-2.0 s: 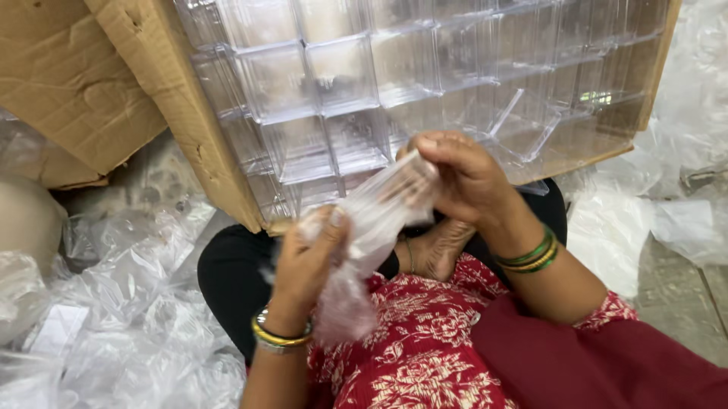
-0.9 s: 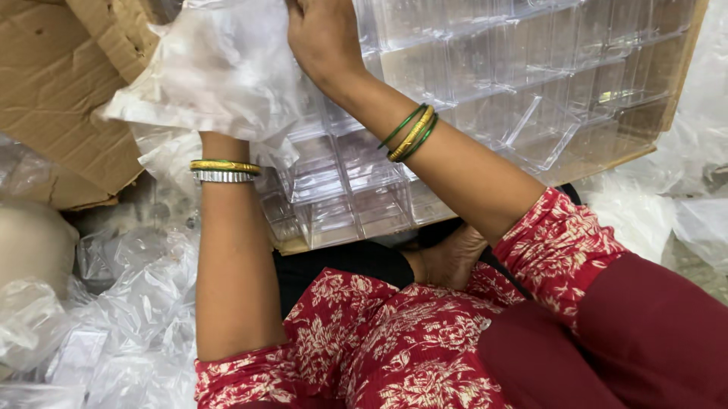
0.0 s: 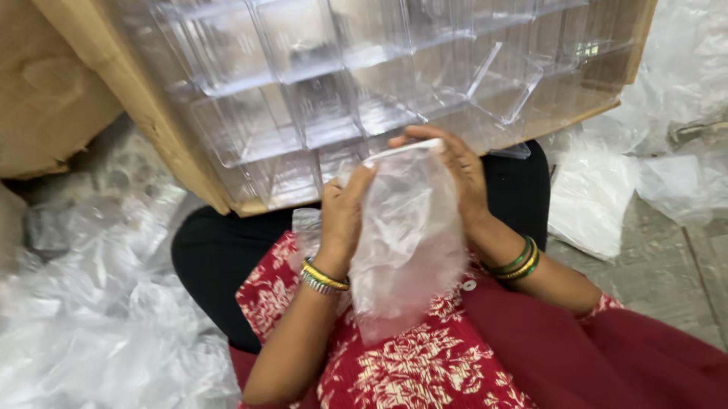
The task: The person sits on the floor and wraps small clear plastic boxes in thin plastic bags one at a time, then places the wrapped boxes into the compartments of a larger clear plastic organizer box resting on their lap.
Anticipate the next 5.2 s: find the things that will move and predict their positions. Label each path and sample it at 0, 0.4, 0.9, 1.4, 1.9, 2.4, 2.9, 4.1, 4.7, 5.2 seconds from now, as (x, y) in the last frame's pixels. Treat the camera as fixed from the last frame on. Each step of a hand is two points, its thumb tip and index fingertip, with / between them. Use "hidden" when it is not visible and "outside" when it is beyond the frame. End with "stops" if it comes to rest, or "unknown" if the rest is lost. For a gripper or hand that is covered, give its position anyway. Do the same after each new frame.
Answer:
bunch of thin plastic bags: (309, 227) (386, 243) (247, 197) (309, 233) (223, 155) (197, 150) (346, 258) (290, 227) (244, 214) (232, 190)
thin clear plastic bag: (406, 239) (531, 227) (671, 174) (654, 185) stops
small clear plastic box: hidden hidden (222, 49) (222, 49) (206, 40) (150, 16) (336, 162) (231, 132) (209, 88) hidden
small clear plastic lid: hidden hidden hidden hidden (369, 302) (362, 180) (355, 169) (275, 133) (243, 87) hidden
left hand: (370, 165)/(376, 165) (411, 171)/(411, 177) (239, 131)/(206, 137) (298, 169)/(300, 173) (210, 83)/(176, 82) (144, 68)/(137, 75) (327, 179)/(323, 141) (239, 170)/(220, 141) (190, 181)/(200, 153) (262, 167)/(255, 166)
right hand: (438, 144)/(411, 131) (562, 174)/(556, 178) (672, 119)/(682, 117) (346, 205)/(358, 116) (391, 306)/(383, 284) (369, 219)/(354, 133) (360, 217)/(363, 126) (261, 193)/(236, 80) (217, 138)/(221, 66) (306, 142)/(309, 131)

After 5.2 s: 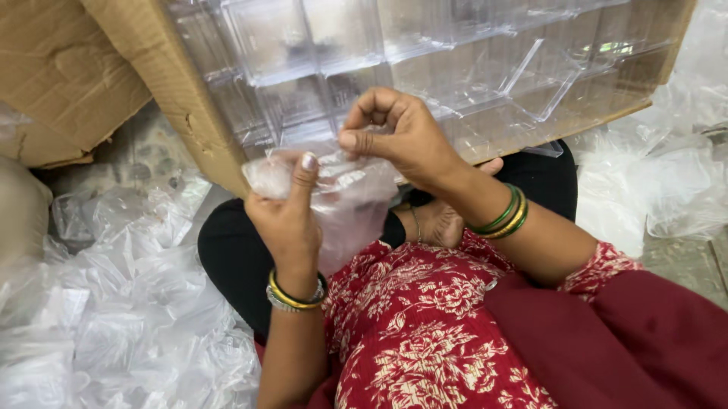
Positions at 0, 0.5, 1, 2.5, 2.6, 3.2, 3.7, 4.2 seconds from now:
bunch of thin plastic bags: (279, 182) (266, 161) (210, 138) (454, 195) (457, 202) (395, 227) (336, 176) (309, 178)
thin clear plastic bag: (347, 204) (359, 199) (292, 97) (687, 137) hidden hidden hidden hidden
left hand: (308, 159)/(299, 158) (284, 153)/(293, 156) (226, 42)/(228, 60) (404, 137)/(415, 127) (413, 139)/(420, 124) (332, 163)/(368, 122) (368, 162)/(357, 134) (329, 165)/(339, 176)
right hand: (352, 136)/(354, 126) (365, 47)/(370, 79) (299, 20)/(278, 4) outside (701, 102)/(704, 95) (418, 173)/(413, 164) (415, 154)/(410, 148) (387, 159)/(379, 159)

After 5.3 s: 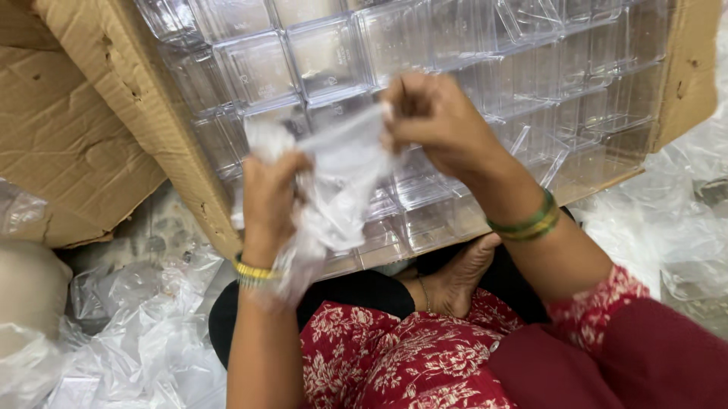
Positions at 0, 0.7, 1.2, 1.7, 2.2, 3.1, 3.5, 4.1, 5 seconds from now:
bunch of thin plastic bags: (284, 239) (223, 153) (232, 197) (201, 193) (330, 322) (418, 339) (323, 273) (304, 226) (425, 323)
thin clear plastic bag: (341, 176) (289, 54) (313, 108) (280, 121) (348, 234) (504, 311) (713, 188) hidden hidden
small clear plastic box: hidden hidden hidden hidden hidden hidden hidden (303, 125) (410, 246)
small clear plastic lid: (537, 157) (537, 157) (537, 157) (537, 157) (537, 157) (537, 157) (537, 157) (537, 157) (435, 238)
left hand: (302, 152)/(309, 168) (298, 89)/(287, 81) (300, 122)/(294, 123) (277, 129)/(269, 127) (295, 214)/(301, 223) (444, 261)/(443, 262) (306, 176)/(303, 183) (290, 125)/(271, 127) (401, 230)/(399, 225)
right hand: (384, 131)/(388, 116) (370, 39)/(356, 6) (378, 106)/(369, 78) (345, 119)/(337, 82) (382, 178)/(373, 177) (526, 261)/(518, 250) outside (505, 183)/(531, 149) (435, 291)/(441, 249)

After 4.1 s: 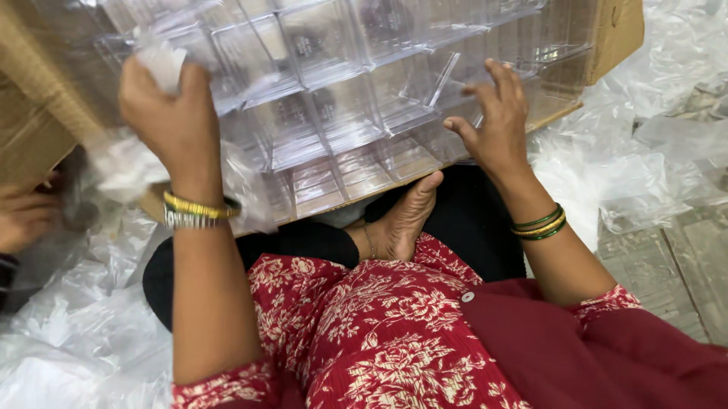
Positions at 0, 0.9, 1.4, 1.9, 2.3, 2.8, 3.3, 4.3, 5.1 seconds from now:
bunch of thin plastic bags: (227, 176) (358, 265) (363, 264) (363, 268) (358, 270) (342, 278) (265, 242) (277, 215) (219, 176)
small clear plastic box: (210, 62) (340, 191) (351, 190) (349, 195) (343, 197) (319, 202) (239, 69) hidden hidden
small clear plastic lid: (464, 89) (362, 180) (380, 178) (369, 198) (361, 197) (338, 200) (261, 66) hidden hidden
thin clear plastic bag: hidden hidden hidden hidden hidden hidden hidden (299, 269) (271, 244)
left hand: (193, 62)/(171, 64) (327, 174)/(331, 170) (359, 202)/(338, 153) (354, 212)/(337, 162) (347, 215)/(330, 163) (323, 221)/(305, 166) (249, 196)/(197, 167) (255, 181)/(242, 171) (238, 176)/(256, 179)
right hand: (444, 125)/(466, 86) (364, 233)/(367, 190) (371, 230)/(375, 133) (372, 244)/(355, 163) (367, 242)/(351, 162) (347, 250)/(323, 164) (233, 133)/(235, 26) (342, 171)/(339, 167) (313, 151)/(300, 142)

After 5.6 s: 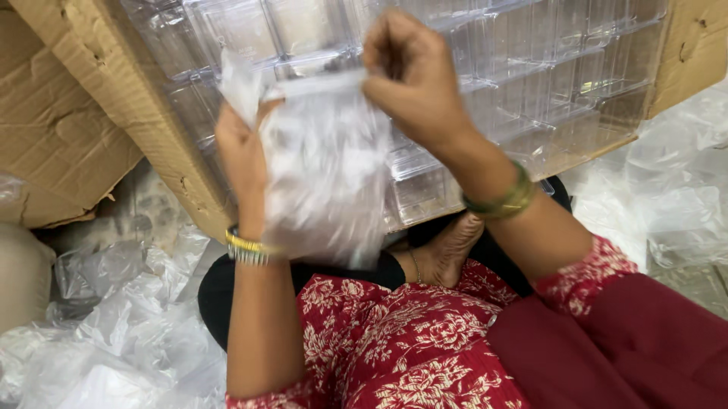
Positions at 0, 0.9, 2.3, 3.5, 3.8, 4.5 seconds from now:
bunch of thin plastic bags: (241, 91) (293, 166) (414, 216) (329, 242) (276, 254) (234, 249)
thin clear plastic bag: (326, 170) (396, 232) outside hidden hidden hidden
thin clear plastic bag: hidden hidden hidden hidden (365, 240) (330, 295)
left hand: (280, 102)/(273, 101) (329, 176)/(334, 186) (440, 210)/(445, 176) (335, 230)/(348, 232) (321, 241)/(321, 233) (267, 256)/(279, 261)
right hand: (359, 79)/(365, 67) (412, 140)/(378, 131) (474, 217)/(471, 192) (405, 220)/(400, 226) (404, 208)/(392, 201) (385, 259)/(388, 266)

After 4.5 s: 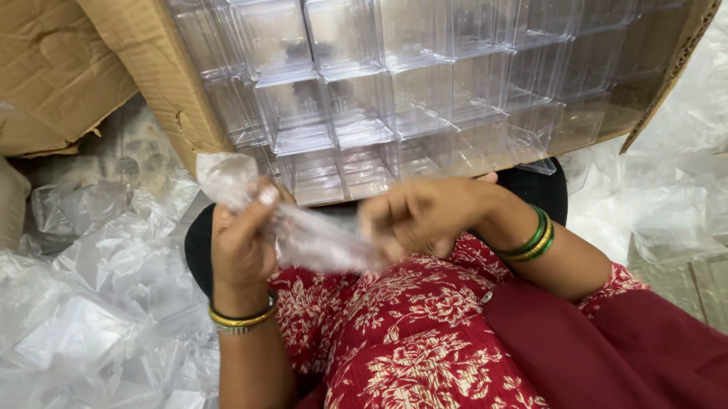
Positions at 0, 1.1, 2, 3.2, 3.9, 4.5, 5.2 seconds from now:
bunch of thin plastic bags: (231, 182) (222, 163) (416, 193) (356, 258) hidden hidden (387, 251)
thin clear plastic bag: (324, 241) (327, 187) (478, 248) (440, 211) (458, 208) (453, 209) (479, 251)
left hand: (264, 194)/(276, 201) (257, 159)/(259, 134) (440, 191)/(444, 197) (447, 221)/(431, 187) (458, 225)/(442, 178) (457, 221)/(439, 174) (488, 213)/(475, 212)
right hand: (382, 211)/(384, 219) (347, 124)/(337, 111) (494, 197)/(468, 187) (455, 237)/(455, 178) (464, 245)/(481, 186) (458, 251)/(469, 189) (499, 222)/(479, 221)

